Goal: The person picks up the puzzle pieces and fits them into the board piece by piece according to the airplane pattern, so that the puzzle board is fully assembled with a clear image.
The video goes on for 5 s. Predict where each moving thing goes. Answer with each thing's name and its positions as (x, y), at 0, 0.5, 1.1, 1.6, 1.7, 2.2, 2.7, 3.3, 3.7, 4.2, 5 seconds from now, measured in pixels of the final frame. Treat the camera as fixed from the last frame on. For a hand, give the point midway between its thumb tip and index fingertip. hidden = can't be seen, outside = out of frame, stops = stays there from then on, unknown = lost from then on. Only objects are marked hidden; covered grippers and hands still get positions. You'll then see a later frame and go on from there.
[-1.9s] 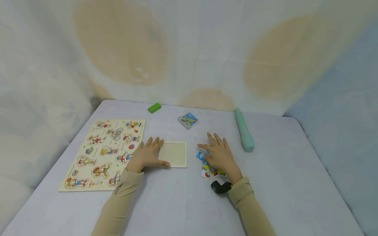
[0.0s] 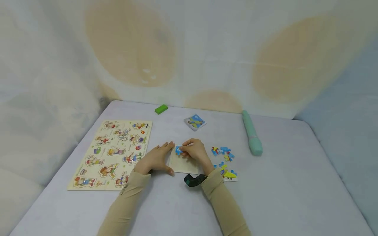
blue sky edge puzzle piece: (225, 150) (225, 150) (225, 150) (225, 150) (225, 150) (225, 150) (225, 150) (225, 145) (217, 141) (205, 145) (187, 150)
right hand: (183, 147) (180, 147) (195, 136) (219, 136) (222, 140) (226, 148) (225, 148) (226, 143) (219, 139) (208, 142) (191, 148)

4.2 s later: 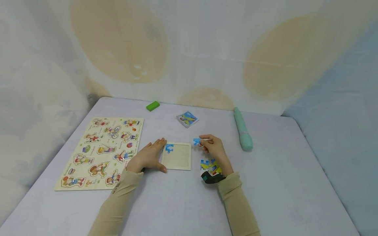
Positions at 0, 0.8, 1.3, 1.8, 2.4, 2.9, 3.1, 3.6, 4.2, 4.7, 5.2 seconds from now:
blue sky edge puzzle piece: (197, 142) (179, 147) (177, 147) (177, 147) (176, 148) (177, 148) (180, 147) stops
right hand: (201, 139) (184, 145) (181, 146) (181, 147) (180, 147) (183, 144) (187, 141) (202, 137) (209, 142) (209, 146) (209, 147)

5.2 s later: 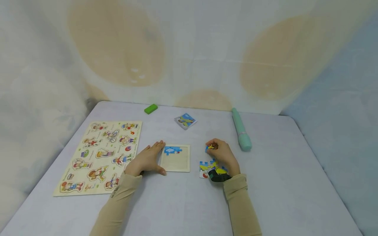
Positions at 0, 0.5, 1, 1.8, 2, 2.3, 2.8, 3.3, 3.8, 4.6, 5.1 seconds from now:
airplane tail corner puzzle piece: (210, 147) (213, 145) (213, 146) (194, 150) (191, 150) stops
right hand: (207, 148) (210, 145) (213, 140) (196, 144) (193, 145) (192, 146) (190, 147) (191, 145) (197, 141) (210, 160) (208, 167)

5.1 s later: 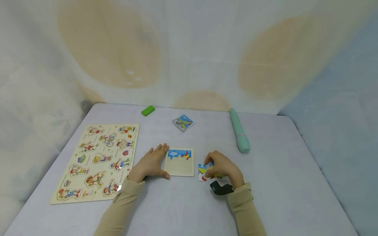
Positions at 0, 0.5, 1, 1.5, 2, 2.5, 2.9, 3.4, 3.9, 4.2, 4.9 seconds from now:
blue and yellow puzzle piece: (203, 168) (202, 166) (202, 166) (198, 168) (198, 168) (190, 164) (179, 162) (171, 162) stops
right hand: (207, 170) (205, 168) (205, 167) (200, 165) (200, 166) (195, 161) (185, 161) (176, 160) (178, 160) (179, 161) (175, 160)

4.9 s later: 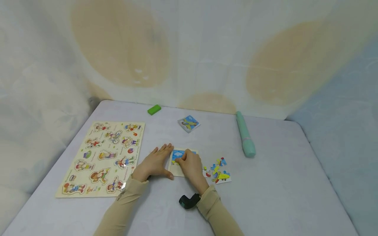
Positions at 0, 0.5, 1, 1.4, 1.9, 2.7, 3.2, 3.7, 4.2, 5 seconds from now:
white and red corner puzzle piece: (207, 173) (207, 173) (207, 173) (207, 173) (206, 172) (207, 170) (200, 159) (188, 157) (181, 161) (177, 166)
right hand: (180, 161) (179, 159) (196, 154) (206, 163) (205, 170) (206, 164) (201, 154) (190, 152) (184, 156) (177, 162)

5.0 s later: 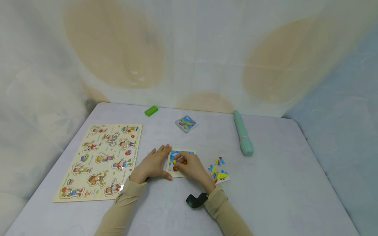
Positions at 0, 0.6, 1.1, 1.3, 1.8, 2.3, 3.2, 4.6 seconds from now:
blue, yellow and red puzzle piece: (220, 161) (220, 161) (220, 161) (220, 161) (220, 161) (220, 161) (221, 161) (194, 160)
right hand: (175, 163) (175, 164) (173, 166) (173, 166) (193, 153) (218, 152) (221, 158) (195, 153)

